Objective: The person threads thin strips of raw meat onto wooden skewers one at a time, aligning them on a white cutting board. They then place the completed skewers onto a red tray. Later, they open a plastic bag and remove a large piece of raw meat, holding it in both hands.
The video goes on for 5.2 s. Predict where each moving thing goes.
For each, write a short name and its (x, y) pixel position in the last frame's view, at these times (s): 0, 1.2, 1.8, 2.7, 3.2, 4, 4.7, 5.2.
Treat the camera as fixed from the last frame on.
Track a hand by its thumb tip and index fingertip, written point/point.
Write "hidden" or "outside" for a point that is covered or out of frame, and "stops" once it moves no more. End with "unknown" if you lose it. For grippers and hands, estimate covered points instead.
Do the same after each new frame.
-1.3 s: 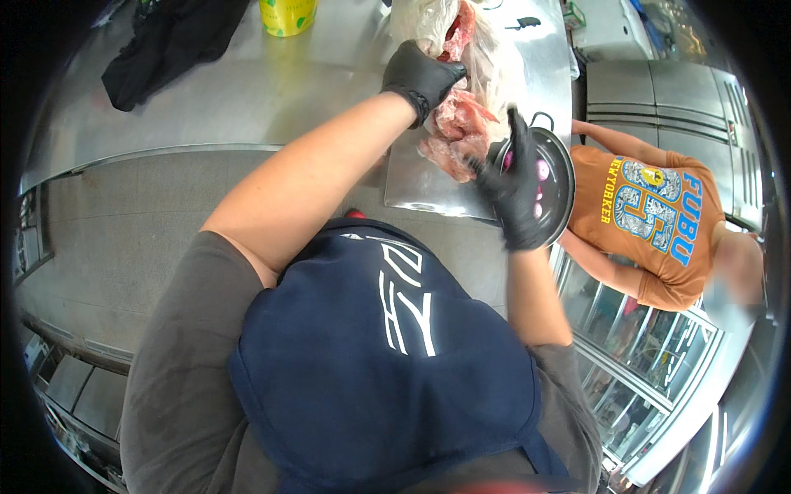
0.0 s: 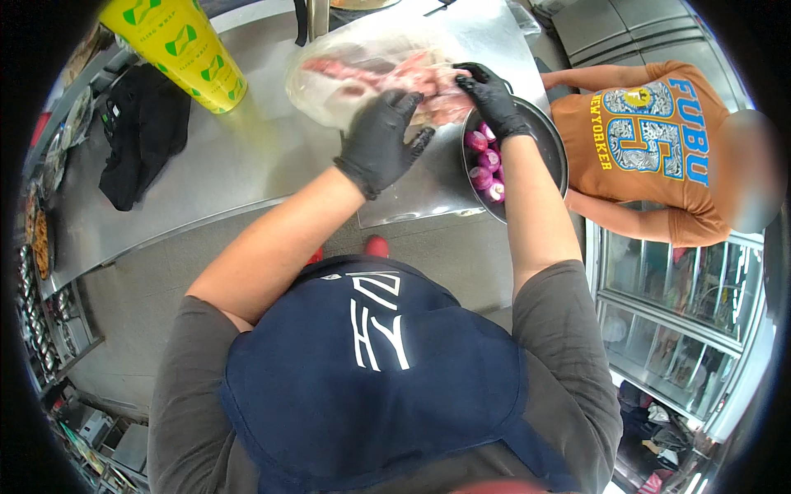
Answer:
large piece of raw meat: (426, 89) (415, 94) (413, 95) (381, 165) (397, 183) (387, 167) (402, 161) (460, 158)
translucent plastic bag of meat: (368, 77) (365, 84) (359, 103) (351, 105) (356, 117) (349, 99) (338, 85) (339, 100)
left hand: (424, 127)/(415, 93) (383, 106)/(377, 78) (332, 190)/(335, 183) (333, 171)/(336, 156) (349, 212)/(356, 187) (287, 105)/(287, 108) (293, 117)/(300, 111) (295, 163)/(293, 137)
right hand: (455, 78)/(456, 69) (426, 41)/(417, 62) (434, 43)/(423, 63) (393, 205)/(412, 164) (401, 232)/(436, 183) (317, 140)/(328, 132) (350, 123)/(363, 117) (552, 112)/(536, 91)

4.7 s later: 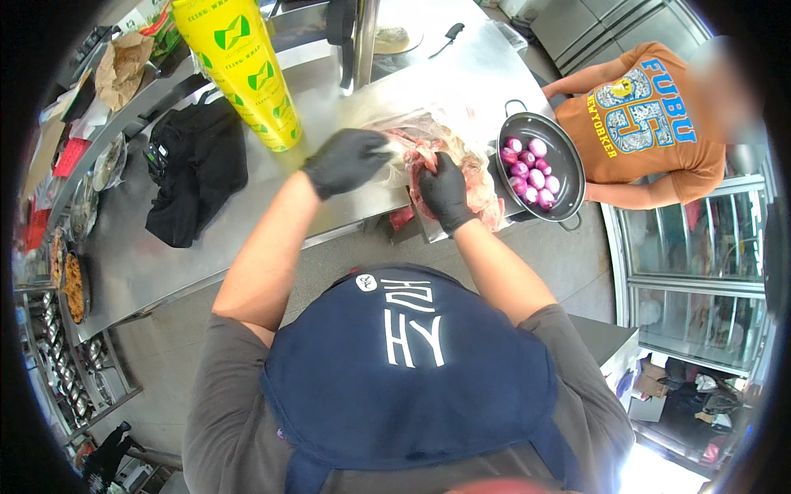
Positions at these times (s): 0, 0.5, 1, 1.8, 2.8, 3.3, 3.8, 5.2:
large piece of raw meat: (470, 191) (519, 183) (544, 216) (508, 353) outside outside outside outside
translucent plastic bag of meat: (414, 133) (422, 146) (424, 150) (424, 150) hidden hidden hidden hidden
left hand: (380, 162)/(381, 157) (389, 201)/(384, 179) (491, 178)/(524, 191) (483, 339)/(505, 335) outside outside outside unknown
right hand: (424, 165)/(430, 158) (576, 138)/(562, 123) (622, 194)/(614, 176) (580, 374)/(571, 365) outside outside outside outside

